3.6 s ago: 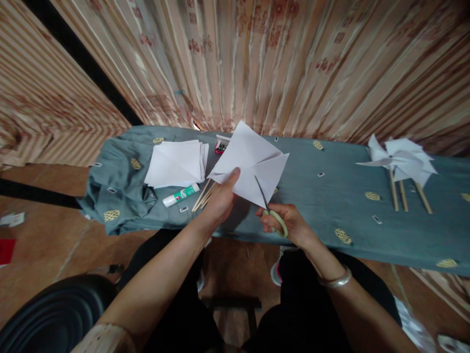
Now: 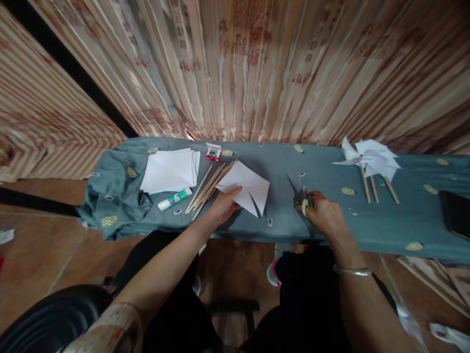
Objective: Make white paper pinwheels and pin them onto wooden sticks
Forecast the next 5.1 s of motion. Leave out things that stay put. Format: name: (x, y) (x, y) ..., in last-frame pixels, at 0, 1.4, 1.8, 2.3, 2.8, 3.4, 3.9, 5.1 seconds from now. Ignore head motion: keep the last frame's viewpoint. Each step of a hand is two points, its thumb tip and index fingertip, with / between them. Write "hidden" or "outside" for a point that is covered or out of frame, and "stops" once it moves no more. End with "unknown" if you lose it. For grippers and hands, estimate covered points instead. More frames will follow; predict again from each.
green and white glue tube: (175, 199) (177, 199) (185, 192) (233, 208) (246, 198) (255, 176) (250, 179) (243, 179)
left hand: (244, 188)/(244, 184) (177, 204)/(180, 196) (191, 199)/(193, 198) (235, 210)/(239, 214) (246, 213)/(247, 221) (249, 225)/(252, 214) stops
right hand: (301, 205)/(309, 196) (295, 201)/(306, 196) (297, 200)/(307, 194) (252, 206)/(249, 200) (251, 199)/(249, 199) (250, 179)/(255, 181) (246, 183)/(251, 186) (240, 187)/(243, 185)

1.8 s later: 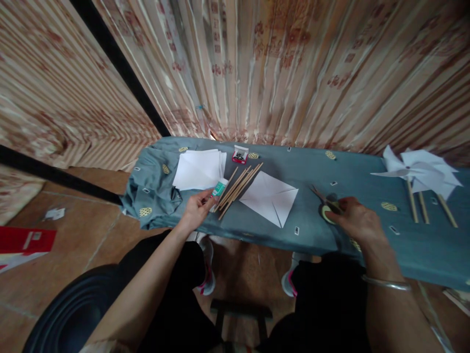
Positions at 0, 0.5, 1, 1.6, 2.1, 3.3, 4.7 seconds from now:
green and white glue tube: (217, 191) (267, 212) (281, 203) (287, 181) (281, 183) (273, 183) (277, 185)
left hand: (221, 198)/(221, 197) (267, 214)/(268, 217) (277, 217)/(275, 226) (274, 229)/(278, 219) stops
right hand: (327, 209)/(338, 203) (284, 211)/(278, 204) (283, 204)/(278, 203) (279, 183)/(283, 186) (273, 187)/(278, 190) (267, 190)/(270, 188) (272, 193)/(275, 191)

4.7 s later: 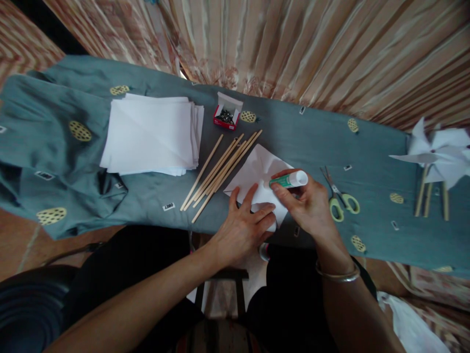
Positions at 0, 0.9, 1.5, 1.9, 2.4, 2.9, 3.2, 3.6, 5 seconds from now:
green and white glue tube: (288, 180) (289, 175) (287, 174) (285, 173) (283, 176) (287, 181) (295, 179) (297, 185) (292, 186)
right hand: (272, 185)/(275, 180) (273, 179)/(276, 176) (271, 177)/(274, 174) (269, 178)/(273, 173) (268, 181)/(270, 175) (272, 185)/(273, 177) (279, 182)/(282, 175) (281, 188)/(286, 178) (277, 190)/(280, 179)

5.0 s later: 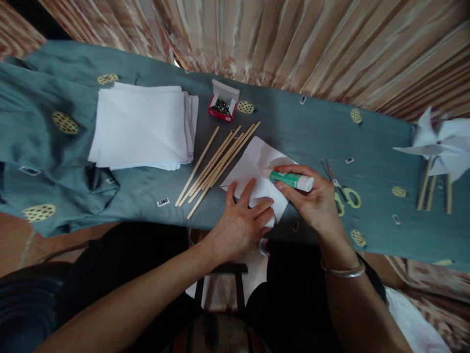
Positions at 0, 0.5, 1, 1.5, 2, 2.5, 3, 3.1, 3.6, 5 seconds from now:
green and white glue tube: (291, 179) (296, 179) (320, 174) (284, 191) (279, 191) (265, 198) (161, 172) (161, 176) (167, 173) (175, 178)
left hand: (267, 227)/(273, 215) (267, 226)/(273, 215) (270, 223)/(274, 209) (264, 206)/(266, 189) (261, 210)/(261, 191) (255, 215)/(258, 196) (167, 188)/(163, 175) (167, 191)/(163, 177) (168, 190)/(166, 177) (259, 211)/(261, 208)
right hand: (275, 184)/(278, 173) (281, 182)/(287, 172) (331, 168)/(308, 170) (305, 181)/(286, 187) (294, 184)/(283, 187) (268, 202)/(264, 198) (291, 206)/(284, 190) (287, 215)/(279, 196) (283, 219)/(276, 200) (283, 219)/(273, 198)

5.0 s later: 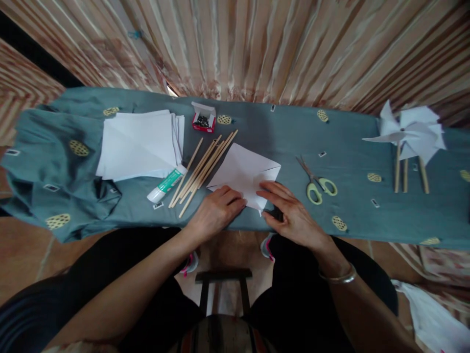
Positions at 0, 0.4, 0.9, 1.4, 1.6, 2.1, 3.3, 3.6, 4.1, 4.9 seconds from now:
white paper square with diagonal cuts: (245, 176) (245, 175) (246, 174) (246, 173) (246, 174) (246, 173) (247, 174) (246, 174) (246, 174) (253, 183)
left hand: (242, 206)/(245, 204) (240, 199)/(242, 200) (240, 197)/(242, 197) (239, 195)/(241, 197) (239, 195)/(241, 197) (239, 195)/(240, 197) (240, 200)/(240, 197) (240, 200)/(240, 197) (237, 199)/(243, 193) (243, 212)/(248, 201)
right hand: (264, 211)/(254, 194) (255, 196)/(252, 195) (252, 192)/(248, 188) (252, 195)/(245, 188) (252, 195)/(245, 188) (252, 193)/(241, 183) (267, 172)/(262, 155) (266, 167)/(264, 153) (269, 165)/(270, 153) (279, 183)/(280, 176)

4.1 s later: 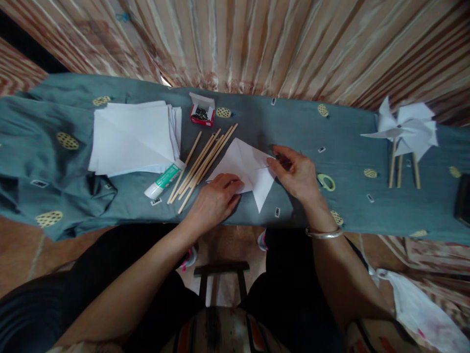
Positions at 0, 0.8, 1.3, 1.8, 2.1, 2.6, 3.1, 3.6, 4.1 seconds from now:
white paper square with diagonal cuts: (245, 170) (252, 179) (263, 179) (259, 173) (258, 171) (256, 169) stops
left hand: (237, 195)/(243, 189) (243, 208)/(249, 197) (239, 204)/(241, 201) (252, 205)/(253, 200) (250, 201)/(250, 200) (249, 205)/(258, 197) stops
right hand: (269, 160)/(270, 148) (279, 178)/(279, 172) (285, 205)/(281, 197) (279, 200)/(264, 187) (274, 202)/(264, 191) (262, 187)/(261, 180) (264, 187)/(258, 185) (264, 188)/(254, 183) (262, 190)/(251, 180)

